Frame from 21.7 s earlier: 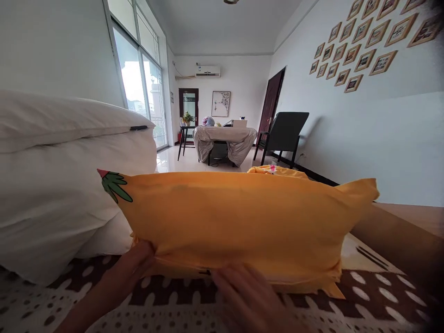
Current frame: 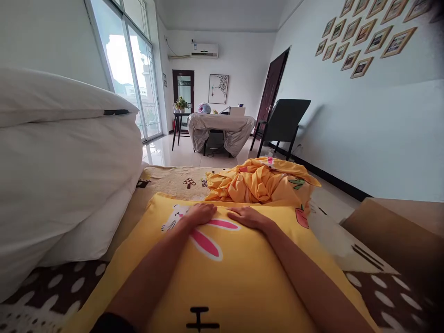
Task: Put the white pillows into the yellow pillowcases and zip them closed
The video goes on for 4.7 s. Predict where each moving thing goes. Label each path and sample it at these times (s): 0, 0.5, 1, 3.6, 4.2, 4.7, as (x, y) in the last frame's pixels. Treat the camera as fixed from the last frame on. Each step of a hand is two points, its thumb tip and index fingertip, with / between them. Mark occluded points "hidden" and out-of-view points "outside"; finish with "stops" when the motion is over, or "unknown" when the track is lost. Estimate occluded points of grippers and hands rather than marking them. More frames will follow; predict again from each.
pillow in yellow rabbit-print pillowcase: (223, 264) (230, 267) outside hidden outside outside
left hand: (217, 209)/(213, 210) (166, 205)/(167, 211) (220, 284)/(225, 248) unknown
right hand: (226, 212)/(226, 210) (285, 226)/(282, 223) (266, 288)/(255, 251) unknown

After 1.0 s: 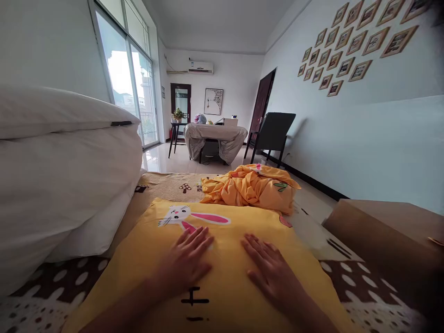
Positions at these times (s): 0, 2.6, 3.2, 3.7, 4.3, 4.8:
pillow in yellow rabbit-print pillowcase: (222, 264) hidden (408, 214) stops
empty yellow rabbit-print pillowcase: (265, 177) (265, 177) (265, 177) (262, 176) (259, 159) (209, 239)

